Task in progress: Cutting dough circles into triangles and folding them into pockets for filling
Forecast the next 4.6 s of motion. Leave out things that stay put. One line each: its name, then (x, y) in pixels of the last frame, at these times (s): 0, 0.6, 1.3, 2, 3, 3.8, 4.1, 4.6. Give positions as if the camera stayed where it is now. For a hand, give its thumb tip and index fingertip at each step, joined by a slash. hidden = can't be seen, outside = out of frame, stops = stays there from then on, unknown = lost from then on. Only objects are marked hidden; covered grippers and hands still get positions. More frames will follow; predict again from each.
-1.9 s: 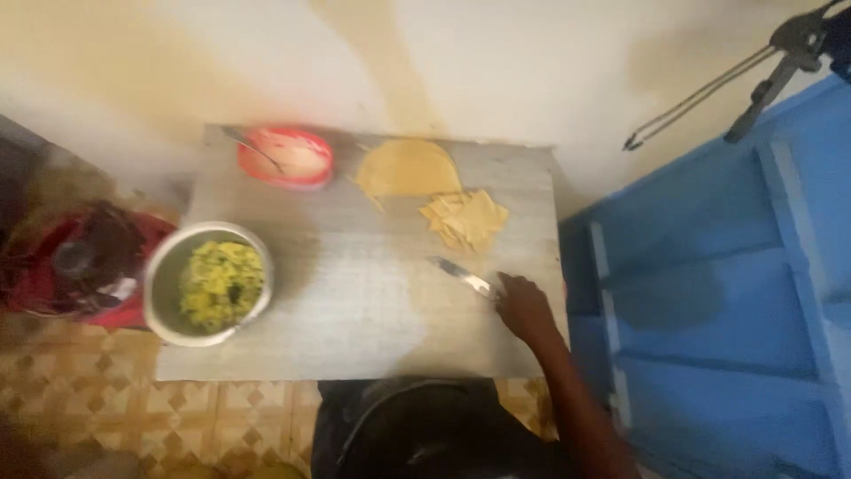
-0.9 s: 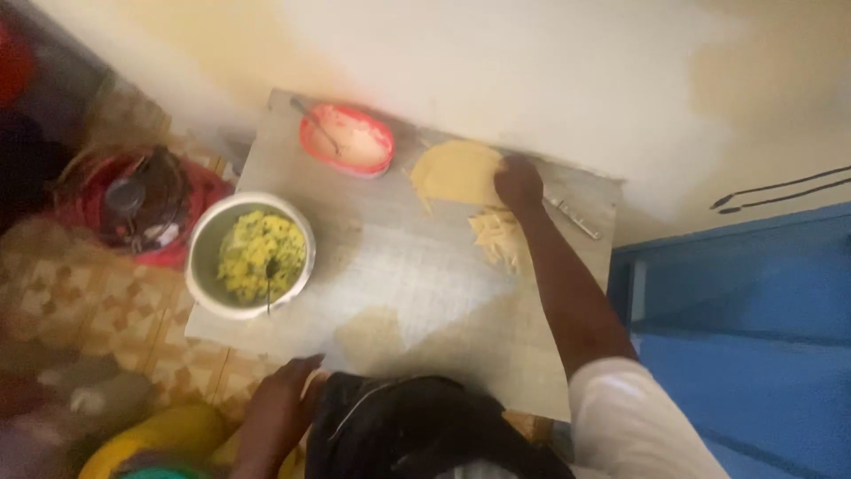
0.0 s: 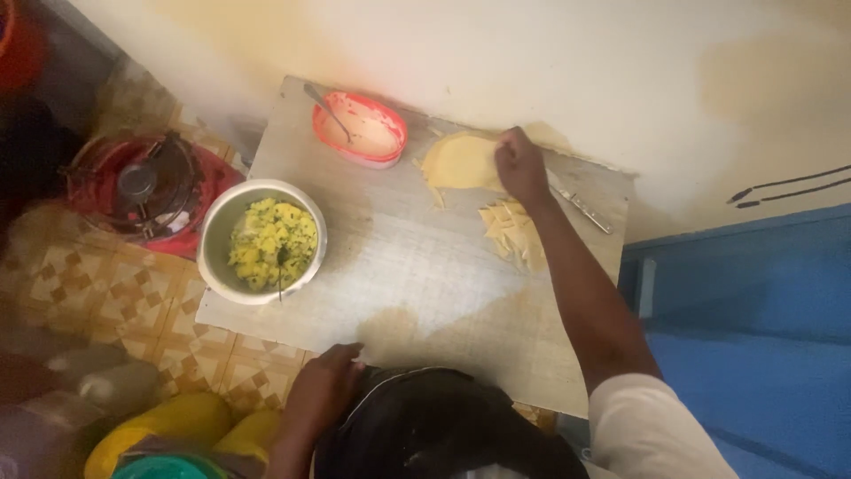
table knife: (569, 198) (569, 198) (562, 195) (440, 319) (412, 325) (484, 367) (503, 375) (563, 325)
half-circle dough sheet: (467, 161) (422, 306) (453, 299) (455, 297) (449, 300) (449, 300) (453, 299) (469, 293)
left hand: (362, 364)/(361, 348) (401, 273)/(423, 278) (407, 300)/(396, 292) (397, 305)/(392, 282) (405, 307)/(398, 283) (403, 312)/(396, 288) (365, 299)/(372, 298) (461, 312)/(455, 286)
right hand: (503, 146)/(503, 150) (429, 335)/(420, 337) (576, 213)/(581, 199) (460, 339)/(462, 341) (432, 353)/(441, 356) (526, 381)/(521, 363) (536, 391)/(537, 374) (554, 374)/(559, 359)

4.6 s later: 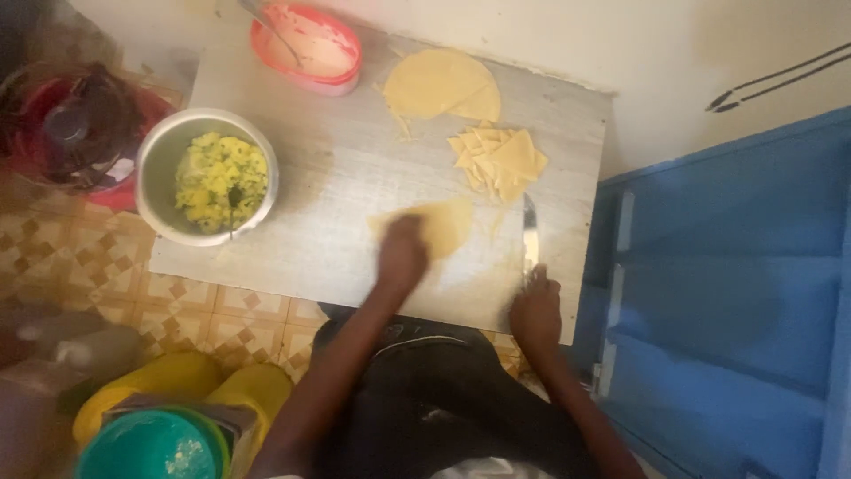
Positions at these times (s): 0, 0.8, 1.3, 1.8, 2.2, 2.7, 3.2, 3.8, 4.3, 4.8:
table knife: (531, 247) (468, 269) stops
red tub of paste with spoon: (307, 48) (307, 48) (307, 48) (307, 48) (300, 45) (321, 91) (312, 104) (319, 108) stops
half-circle dough sheet: (436, 225) (378, 235) (359, 240) (353, 241) (363, 240) (358, 245) (358, 247) (347, 239) (351, 241) (359, 249)
left hand: (429, 245)/(422, 219) (351, 245)/(344, 240) (334, 256)/(330, 248) (366, 310)/(365, 268) (356, 283)/(364, 266) (364, 305)/(359, 271) (363, 302)/(358, 271) (363, 293)/(358, 269) (358, 290)/(357, 270) (356, 289)/(357, 271)
right hand: (525, 302)/(530, 287) (415, 228)/(408, 193) (387, 262)/(386, 254) (361, 209)/(367, 184) (329, 109)/(325, 70) (326, 160)/(335, 130) (317, 165)/(337, 134) (368, 284)/(366, 251) (380, 287)/(376, 257) (338, 170)/(342, 128)

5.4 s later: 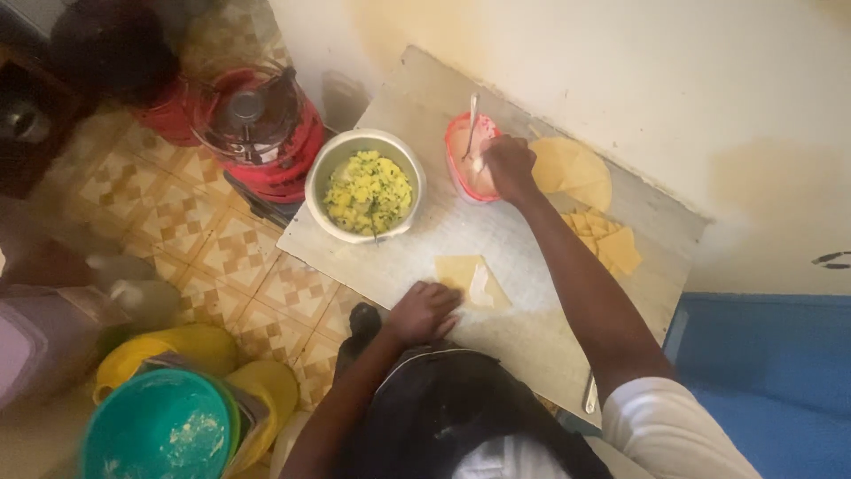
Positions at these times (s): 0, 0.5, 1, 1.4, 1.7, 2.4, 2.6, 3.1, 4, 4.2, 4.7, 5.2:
left hand: (457, 319)/(460, 301) (460, 319)/(463, 302) (458, 316)/(461, 300) (459, 316)/(462, 299) (460, 315)/(463, 300) (459, 314)/(461, 301) (465, 304)/(461, 298) (470, 302)/(449, 268) (463, 301)/(450, 270) (461, 300)/(448, 268) (465, 301)/(449, 266) (471, 297)/(451, 264)
right hand: (480, 155)/(485, 159) (490, 174)/(495, 155) (513, 210)/(500, 206) (477, 314)/(481, 286) (472, 292)/(478, 262) (489, 317)/(492, 292) (484, 300)/(488, 288) (482, 314)/(482, 286) (442, 207)/(465, 194) (453, 187)/(473, 197) (483, 274)/(484, 271) (482, 290)/(483, 266)

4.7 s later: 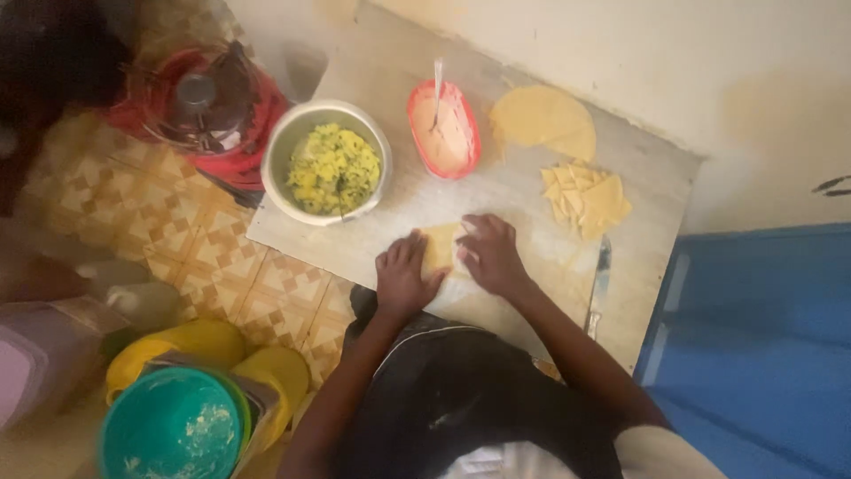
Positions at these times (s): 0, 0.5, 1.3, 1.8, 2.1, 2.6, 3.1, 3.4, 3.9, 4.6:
half-circle dough sheet: (443, 247) (445, 249) (450, 246) (457, 244) (454, 244) (471, 254) (472, 247) (471, 256) stops
left hand: (445, 275)/(425, 240) (450, 270)/(427, 238) (447, 267)/(427, 235) (444, 266)/(426, 231) (443, 264)/(425, 226) (459, 256)/(454, 248) (459, 259)/(465, 257) (458, 259)/(469, 238) (462, 261)/(471, 234) (459, 242)/(468, 229)
right hand: (458, 246)/(460, 243) (461, 262)/(460, 237) (470, 290)/(465, 260) (476, 297)/(477, 266) (469, 276)/(473, 253) (499, 247)/(500, 235) (487, 257)/(492, 241) (485, 258)/(489, 248) (496, 256)/(500, 246) (503, 251)/(527, 227)

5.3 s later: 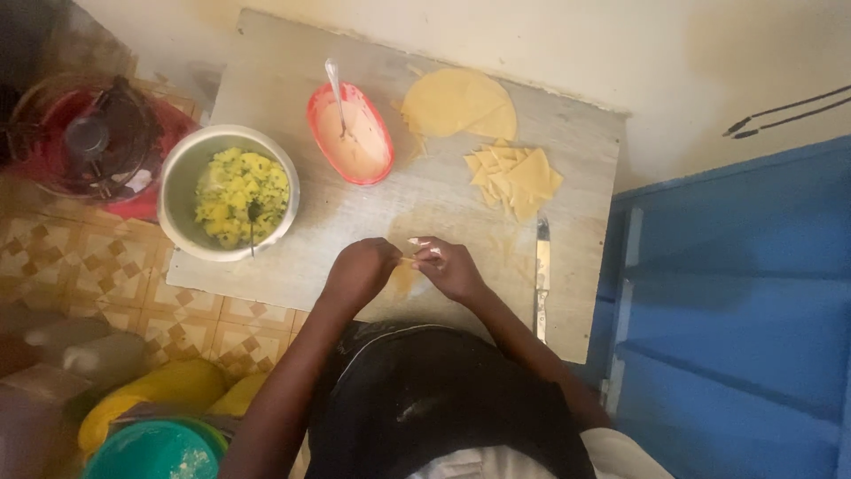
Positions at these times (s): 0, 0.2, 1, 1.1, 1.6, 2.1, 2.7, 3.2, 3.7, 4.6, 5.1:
table knife: (541, 279) (541, 279) (541, 279) (541, 279) (541, 279) (541, 279) (541, 279) (541, 279) (527, 261) (423, 253) (414, 241)
half-circle dough sheet: (406, 270) (414, 266) (508, 155) hidden hidden hidden hidden hidden hidden hidden hidden
half-circle dough sheet: (453, 101) (453, 101) (453, 101) (453, 101) (443, 149) (394, 263) (391, 258) (392, 256) (392, 255) (415, 245) (413, 239)
left hand: (399, 260)/(391, 264) (404, 262)/(402, 261) (405, 279)/(406, 267) (408, 279)/(406, 265) (403, 251)/(406, 242) (392, 251)/(392, 247) (353, 271)/(344, 265) (351, 280)/(343, 284) (351, 286)/(344, 267) (408, 264)/(415, 236) (422, 256)/(419, 228)
right hand: (414, 263)/(413, 250) (423, 261)/(422, 240) (505, 148)/(513, 132) (477, 127)/(474, 100) (452, 135)/(458, 104) (411, 279)/(409, 229) (429, 254)/(446, 220) (432, 229)/(447, 200) (534, 268)/(542, 256) (462, 279)/(468, 244) (455, 268)/(458, 234)

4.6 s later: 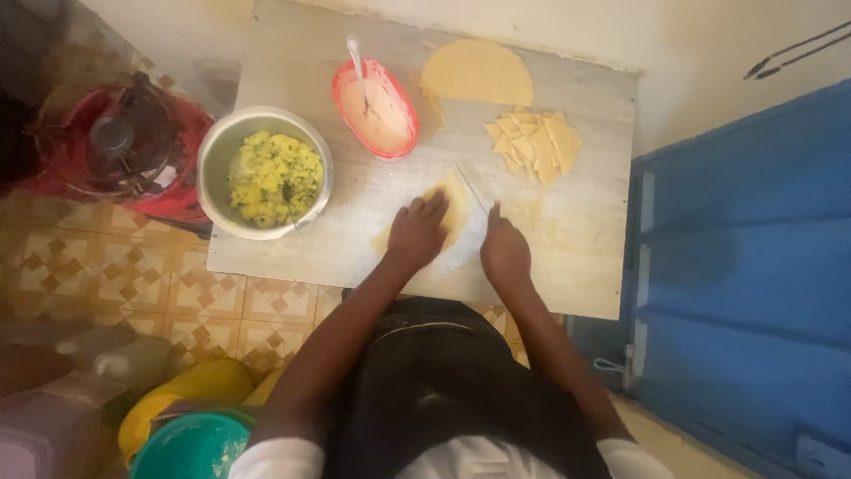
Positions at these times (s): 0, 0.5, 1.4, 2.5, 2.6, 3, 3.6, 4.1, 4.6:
table knife: (476, 196) (468, 184) (481, 185) (478, 211) (468, 216) (381, 241) (358, 239) (358, 242) (371, 256)
half-circle dough sheet: (445, 210) (442, 206) (448, 212) (425, 217) stops
left hand: (442, 229)/(445, 202) (453, 222)/(447, 195) (452, 227)/(447, 199) (383, 240)/(373, 235) (373, 232)/(361, 220) (368, 241)/(351, 219) (368, 236)/(356, 216) stops
right hand: (496, 238)/(498, 204) (489, 227)/(488, 195) (488, 225)/(492, 194) (497, 236)/(499, 216) (489, 238)/(487, 228) (421, 255)/(412, 237) (399, 253)/(397, 241) (402, 256)/(399, 246) (428, 261)/(424, 245)

